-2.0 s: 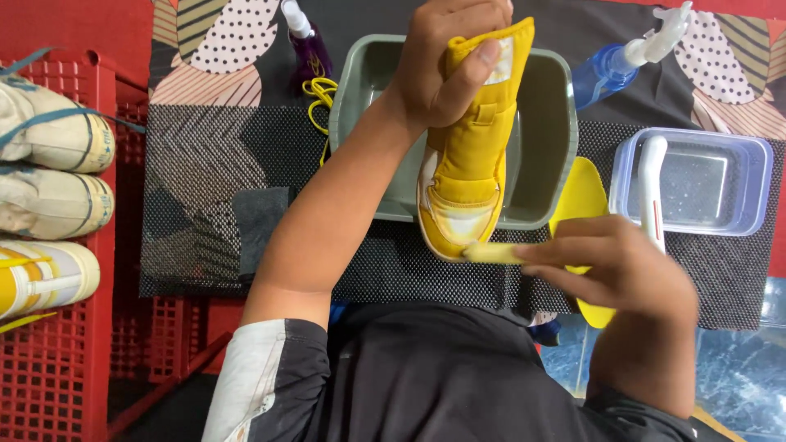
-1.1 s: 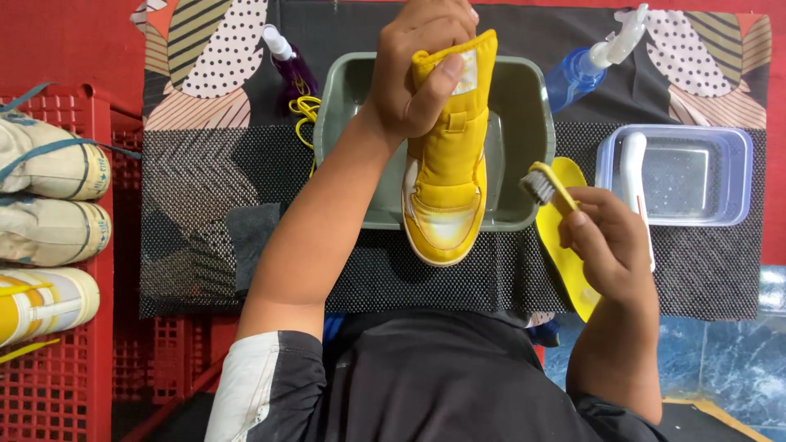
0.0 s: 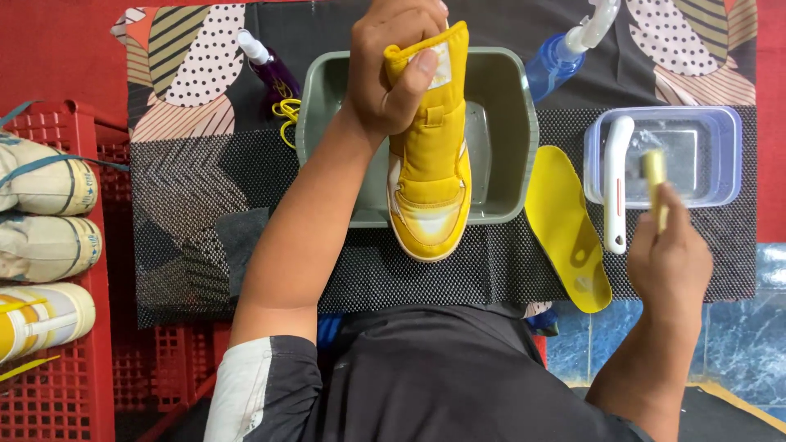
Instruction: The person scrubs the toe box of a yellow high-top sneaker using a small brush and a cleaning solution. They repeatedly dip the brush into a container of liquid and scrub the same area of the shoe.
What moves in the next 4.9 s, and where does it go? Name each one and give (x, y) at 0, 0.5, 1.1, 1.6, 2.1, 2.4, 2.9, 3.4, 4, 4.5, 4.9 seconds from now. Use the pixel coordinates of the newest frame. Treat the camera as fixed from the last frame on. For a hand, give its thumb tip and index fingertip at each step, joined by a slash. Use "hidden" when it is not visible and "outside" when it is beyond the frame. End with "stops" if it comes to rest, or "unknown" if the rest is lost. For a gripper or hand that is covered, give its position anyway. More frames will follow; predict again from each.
yellow high-top sneaker without laces: (430, 150) (430, 149) (428, 150) (429, 153) (428, 153) (429, 155) (426, 158) (426, 160) (426, 159) (429, 165) (431, 166)
small pale yellow brush: (657, 188) (642, 198) (638, 199) (676, 172) (650, 194) (651, 200) (654, 197) (658, 197) (664, 196) (661, 211) (661, 214)
left hand: (434, 61)/(433, 44) (431, 60)/(432, 48) (434, 61)/(431, 52) (433, 65)/(428, 55) (432, 63)/(424, 54) (443, 66)/(439, 54) (449, 79)/(445, 53) (445, 83)/(445, 56) (439, 74)/(447, 53) stops
right hand: (654, 215)/(673, 192) (644, 219)/(650, 200) (645, 218)/(645, 203) (665, 201)/(675, 173) (637, 225)/(657, 207) (640, 221)/(662, 212) (645, 223)/(662, 216) (648, 218)/(670, 211) (661, 222)/(680, 213) (653, 231)/(677, 224) (650, 233)/(676, 222)

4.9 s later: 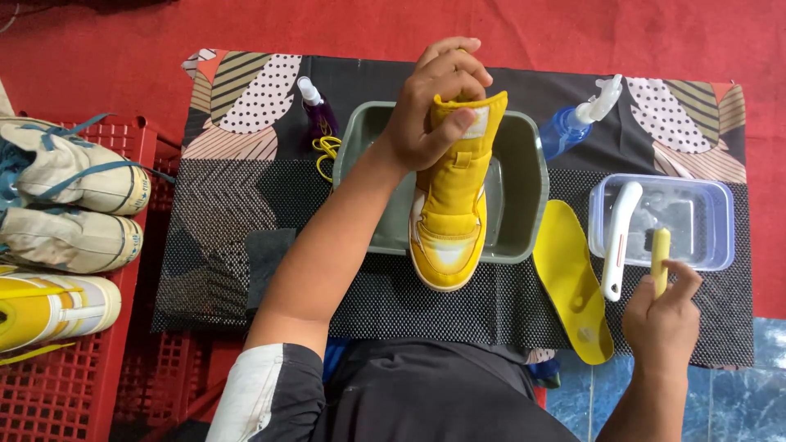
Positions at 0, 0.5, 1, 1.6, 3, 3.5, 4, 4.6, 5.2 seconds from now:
small pale yellow brush: (660, 262) (658, 261) (661, 263) (668, 264) (480, 260) (502, 263) (506, 276) (514, 256) (515, 249)
right hand: (650, 278)/(673, 269) (647, 278)/(669, 269) (642, 283)/(670, 277) (658, 288)/(687, 278) (498, 286)/(485, 259) (515, 290)/(504, 263) (521, 298)/(510, 267) (530, 286)/(517, 259) (535, 270)/(525, 241)

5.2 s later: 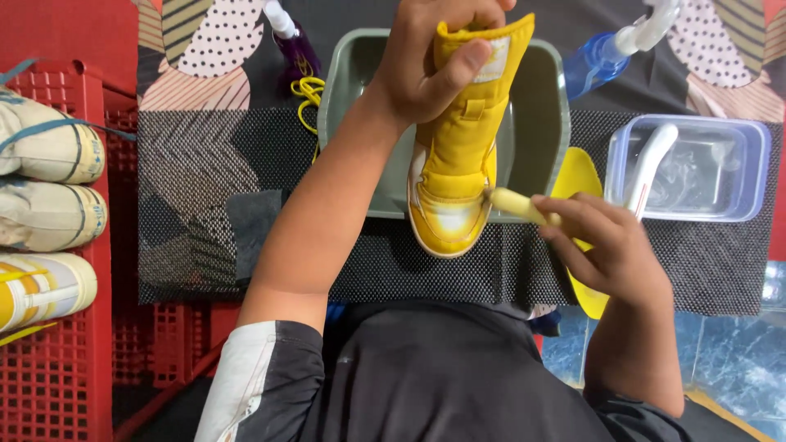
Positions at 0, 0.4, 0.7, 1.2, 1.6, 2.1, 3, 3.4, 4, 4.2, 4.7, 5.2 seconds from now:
small pale yellow brush: (527, 209) (515, 226) (510, 244) (528, 205) (504, 230) (514, 224) (484, 234) (476, 233) (449, 228) (442, 214) (432, 239) (414, 206)
right hand: (547, 232)/(539, 200) (541, 243)/(534, 213) (531, 255)/(520, 223) (547, 232)/(541, 204) (529, 244)/(519, 215) (529, 253)/(524, 225) (520, 251)/(506, 217) (502, 274)/(479, 239) (485, 254)/(460, 215) (473, 250)/(448, 218) (471, 273)/(440, 226) (452, 257)/(425, 208)

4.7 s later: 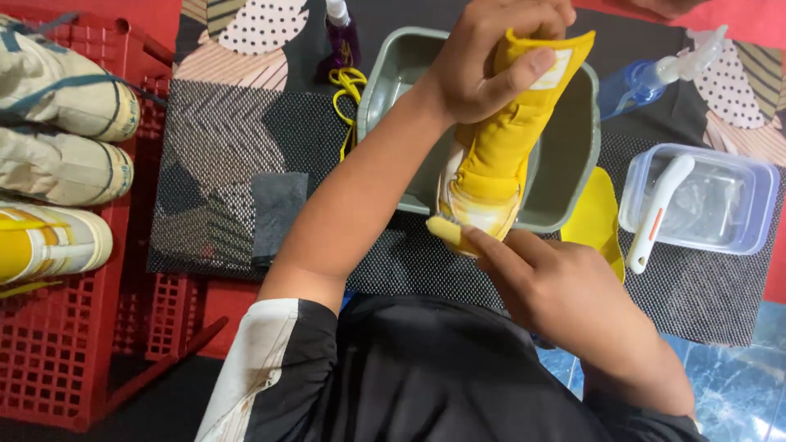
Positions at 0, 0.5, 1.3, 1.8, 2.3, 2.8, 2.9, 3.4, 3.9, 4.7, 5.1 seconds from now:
small pale yellow brush: (459, 236) (446, 201) (455, 216) (472, 210) (459, 200) (455, 211) (467, 234) (475, 236) (508, 233) (516, 250) (543, 222)
left hand: (544, 61)/(544, 41) (550, 60)/(545, 49) (554, 60)/(553, 54) (545, 54)/(547, 44) (542, 51)/(545, 40) (547, 55)/(535, 53) (544, 67)/(528, 61) (546, 52)/(540, 41) (542, 50)/(540, 41) (536, 45)/(540, 36) (532, 43)/(535, 32)
right hand: (494, 273)/(470, 223) (477, 256)/(458, 203) (485, 262)/(474, 216) (498, 248)/(488, 209) (486, 230)/(477, 195) (489, 252)/(465, 204) (499, 276)/(483, 228) (500, 273)/(486, 231) (531, 273)/(519, 236) (543, 273)/(525, 239) (563, 249)/(553, 220)

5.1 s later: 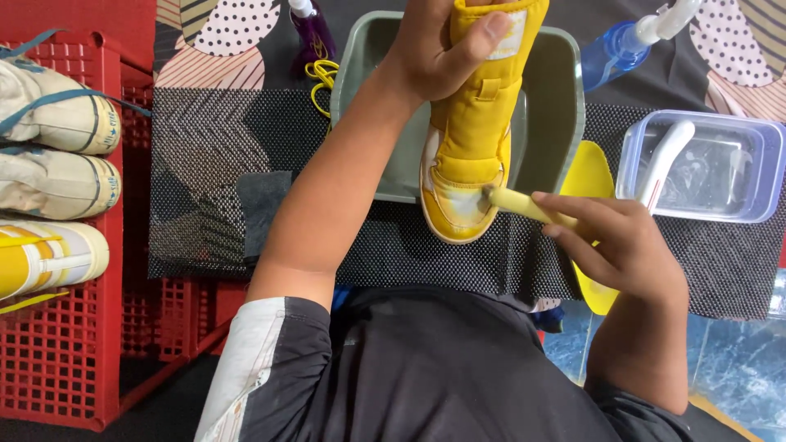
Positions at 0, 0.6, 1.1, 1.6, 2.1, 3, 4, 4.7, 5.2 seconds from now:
small pale yellow brush: (531, 207) (533, 219) (554, 206) (520, 238) (522, 231) (523, 236) (534, 211) (524, 233) (537, 208)
left hand: (497, 27)/(502, 15) (505, 28)/(501, 29) (496, 20)/(495, 12) (488, 26)/(480, 29) (497, 22)/(502, 23) (503, 32)/(506, 19) stops
right hand: (552, 233)/(540, 205) (555, 233)/(550, 200) (563, 245)/(559, 213) (534, 263)/(523, 231) (540, 242)/(536, 209) (537, 259)/(526, 229) (556, 227)/(551, 196) (543, 248)/(534, 219) (559, 225)/(553, 197)

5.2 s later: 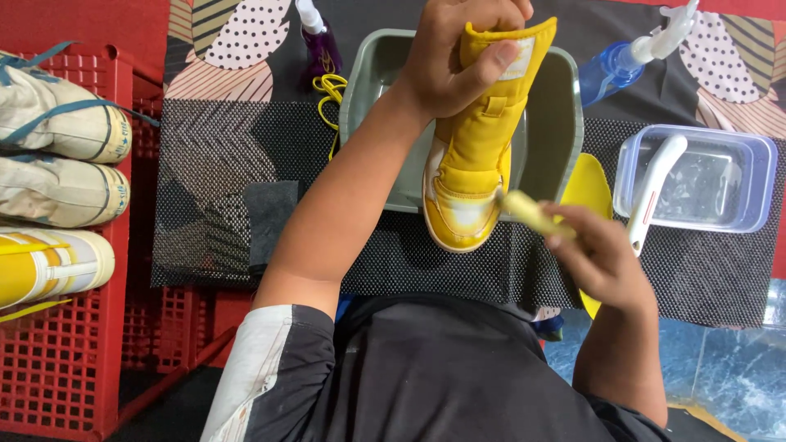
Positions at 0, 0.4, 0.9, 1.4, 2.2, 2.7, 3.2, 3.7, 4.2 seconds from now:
small pale yellow brush: (538, 217) (518, 251) (534, 221) (537, 235) (520, 243) (489, 259) (492, 249) (493, 227) (493, 223)
right hand: (560, 235)/(554, 207) (540, 265)/(528, 236) (554, 234)/(548, 207) (546, 267)/(537, 236) (530, 274)/(515, 243) (520, 272)/(507, 243) (527, 254)/(514, 225) (524, 245)/(514, 211) (515, 250)/(503, 213)

